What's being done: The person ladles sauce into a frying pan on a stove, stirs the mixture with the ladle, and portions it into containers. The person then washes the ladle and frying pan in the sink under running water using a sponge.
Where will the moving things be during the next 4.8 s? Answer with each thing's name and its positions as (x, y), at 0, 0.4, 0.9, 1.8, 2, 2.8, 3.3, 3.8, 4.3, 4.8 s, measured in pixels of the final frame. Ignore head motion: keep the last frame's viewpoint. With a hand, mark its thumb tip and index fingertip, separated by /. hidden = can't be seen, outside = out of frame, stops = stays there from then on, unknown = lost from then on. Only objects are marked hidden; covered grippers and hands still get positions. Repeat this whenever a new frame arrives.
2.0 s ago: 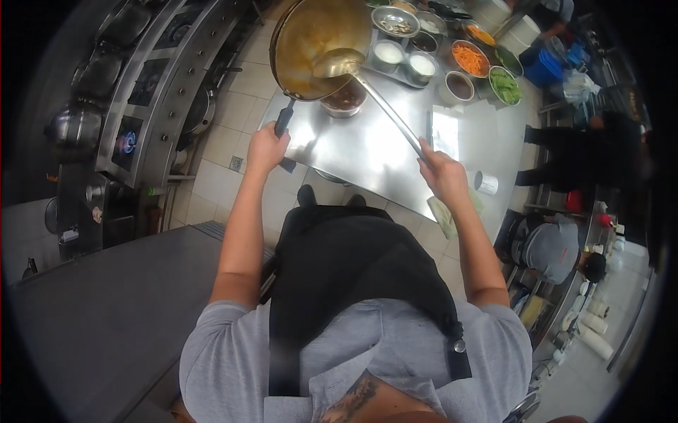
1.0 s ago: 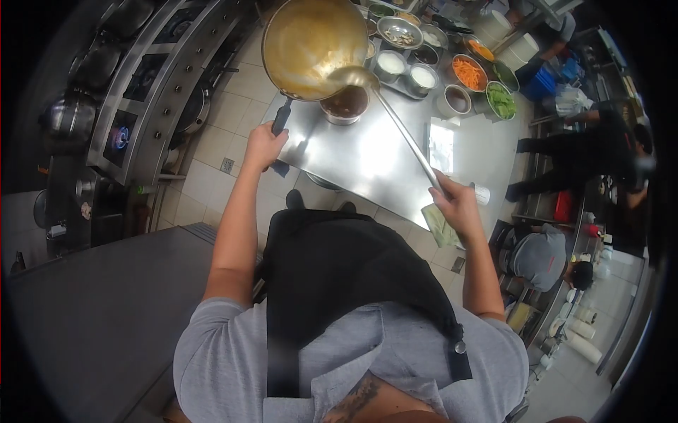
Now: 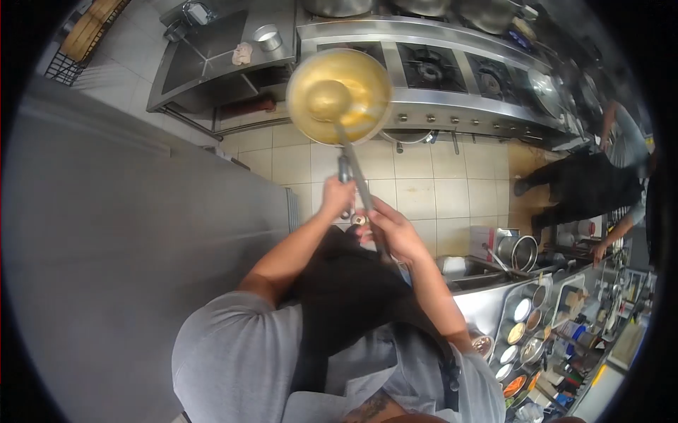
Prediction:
metal frying pan with black handle: (339, 97) (238, 51) (198, 45) (196, 50) (203, 57) (216, 67) (207, 65) stops
long metal ladle: (347, 153) (236, 93) (193, 85) (188, 78) (202, 76) (225, 87) stops
crumpled pink cloth: (243, 53) (243, 53) (243, 53) (243, 53) (238, 51) (243, 23) (249, 11) outside stops
left hand: (358, 178)/(353, 188) (275, 84)/(272, 101) (219, 66)/(222, 76) (193, 72)/(189, 77) (197, 79)/(195, 84) (206, 93)/(204, 98) (199, 76)/(199, 81) (193, 50)/(196, 50) (179, 32)/(183, 32) (191, 42)/(192, 42)
right hand: (374, 209)/(362, 199) (365, 131)/(363, 130) (375, 125)/(369, 126) (274, 75)/(280, 79) (219, 53)/(224, 43) (236, 15)/(234, 12) outside (197, 30)/(196, 30) (186, 30)/(184, 30) (201, 46)/(200, 50)

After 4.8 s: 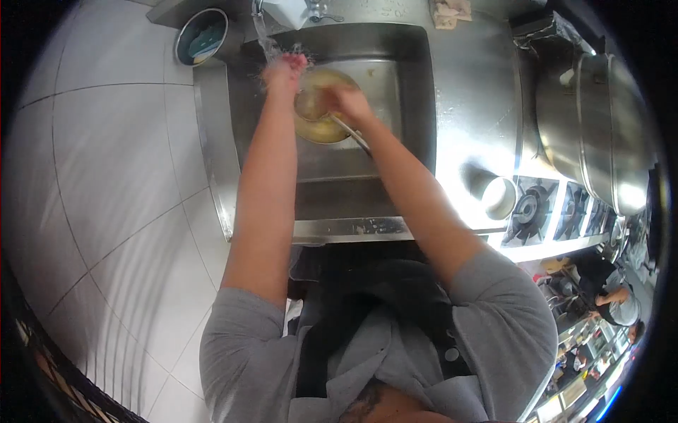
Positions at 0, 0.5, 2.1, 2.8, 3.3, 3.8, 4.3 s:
long metal ladle: (341, 124) (336, 126) (319, 112) (356, 103) (349, 109) (346, 105) (336, 106)
left hand: (286, 58)/(287, 57) (308, 103)/(306, 107) (299, 79)/(307, 77) (300, 71)/(294, 71) (307, 71)/(305, 77) (311, 52)/(307, 60) (316, 70)/(311, 72)
right hand: (332, 88)/(324, 93) (343, 146)/(344, 150) (331, 155)/(332, 141) (407, 156)/(394, 126) (395, 156)/(386, 128) (391, 154)/(384, 130) (383, 160)/(385, 144)

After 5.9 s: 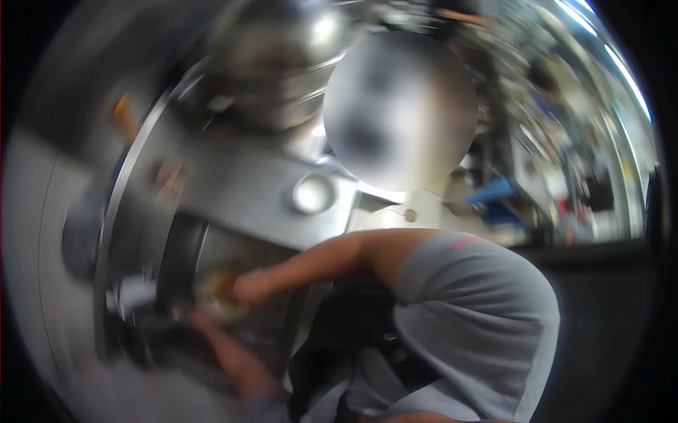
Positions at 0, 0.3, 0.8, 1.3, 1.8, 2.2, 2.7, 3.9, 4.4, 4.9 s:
long metal ladle: (207, 301) (216, 311) (221, 298) (216, 289) (220, 279) (222, 285) (209, 250) outside outside hidden
left hand: (196, 304)/(188, 300) (193, 312)/(190, 314) (209, 307)/(204, 300) (178, 302)/(189, 305) (178, 294)/(189, 292) (181, 296)/(191, 299) (187, 309)/(187, 310) (248, 312)/(249, 310) (260, 301)/(262, 307) (272, 288)/(274, 292)
right hand: (249, 304)/(247, 301) (254, 304)/(242, 299) (252, 283)/(254, 282) (245, 278)/(240, 273) (246, 255)/(232, 257) (251, 256)/(252, 254) (277, 233)/(259, 219) outside outside (361, 5)/(352, 3)

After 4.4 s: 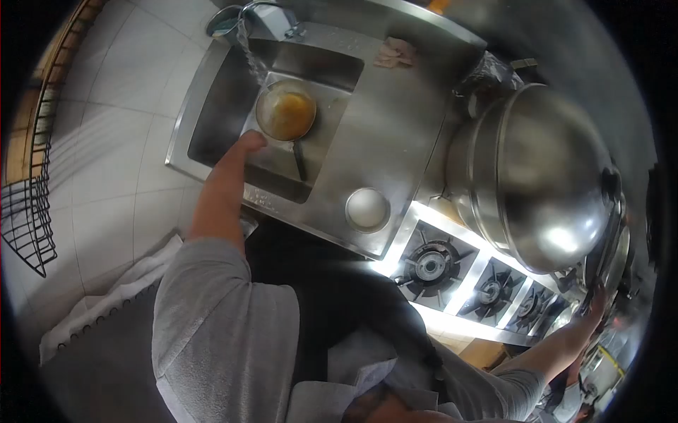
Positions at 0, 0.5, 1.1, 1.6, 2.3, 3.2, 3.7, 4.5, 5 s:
metal frying pan with black handle: (286, 111) (286, 111) (290, 100) (285, 95) (272, 109) (281, 115) (284, 117) (285, 119) (277, 114)
blue-green sponge: (224, 24) (224, 24) (224, 24) (241, 75) (265, 137) (277, 98) (270, 91) (297, 94) (286, 129)
left hand: (267, 145)/(263, 146) (285, 158)/(281, 160) (295, 137)/(297, 142) (249, 130)/(250, 135) (248, 141)/(242, 146) (250, 147)/(245, 151) (249, 150)/(245, 152) (248, 144)/(244, 143) (252, 141)/(245, 146)
right hand: (605, 271)/(607, 268) (579, 298)/(583, 285) (210, 70)/(210, 68) (215, 16)/(220, 11) (273, 132)/(273, 126) (278, 103)/(281, 98) (269, 97)/(274, 94) (295, 102)/(294, 95) (284, 135)/(290, 135)

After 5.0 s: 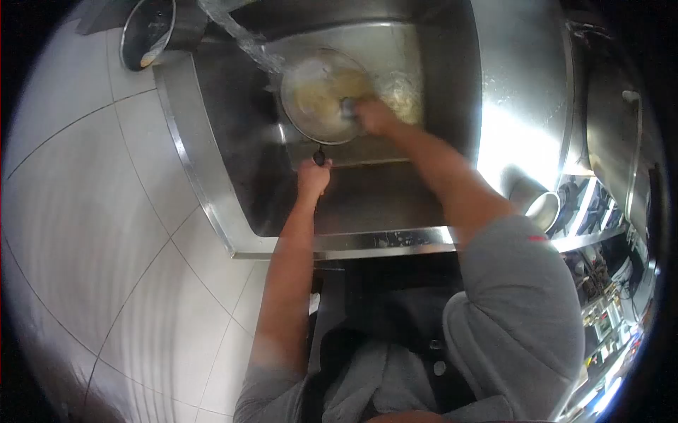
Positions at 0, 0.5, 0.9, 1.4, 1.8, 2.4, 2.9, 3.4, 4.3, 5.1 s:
metal frying pan with black handle: (327, 97) (314, 95) (296, 116) (331, 81) (317, 95) (318, 94) (334, 93) (335, 93) (337, 93) (326, 91)
blue-green sponge: (349, 109) (293, 80) (214, 52) (87, 37) (316, 78) (306, 105) (326, 94) (353, 118) (296, 85) (316, 108)
right hand: (356, 121)/(359, 114) (330, 124)/(319, 117) (140, 38)/(143, 29) (108, 41)/(105, 26) (321, 84)/(319, 71) (312, 105)/(306, 96) (335, 97)/(322, 91) (357, 118)/(344, 113) (304, 85)/(297, 74) (323, 111)/(315, 104)

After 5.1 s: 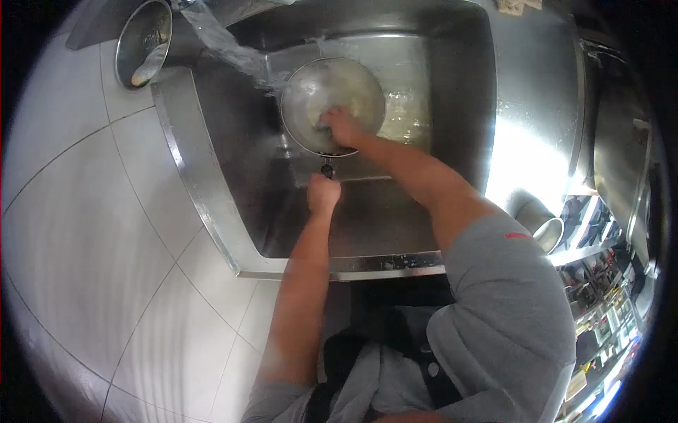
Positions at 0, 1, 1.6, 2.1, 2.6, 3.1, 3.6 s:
metal frying pan with black handle: (333, 107) (337, 106) (339, 106) (351, 111) (352, 117) (322, 158) (309, 149)
blue-green sponge: (322, 125) (340, 98) (340, 147) (373, 95) (351, 92) (284, 161) (117, 60)
left hand: (335, 175)/(325, 182) (338, 178)/(329, 178) (336, 182)/(330, 182) (337, 184)/(330, 183) (332, 187)/(322, 184) (331, 209)/(323, 221) (282, 149)/(289, 157)
right hand: (330, 128)/(321, 120) (345, 107)/(336, 98) (344, 153)/(337, 142) (382, 116)/(369, 100) (349, 114)/(348, 90) (311, 168)/(283, 159) (191, 107)/(212, 95)

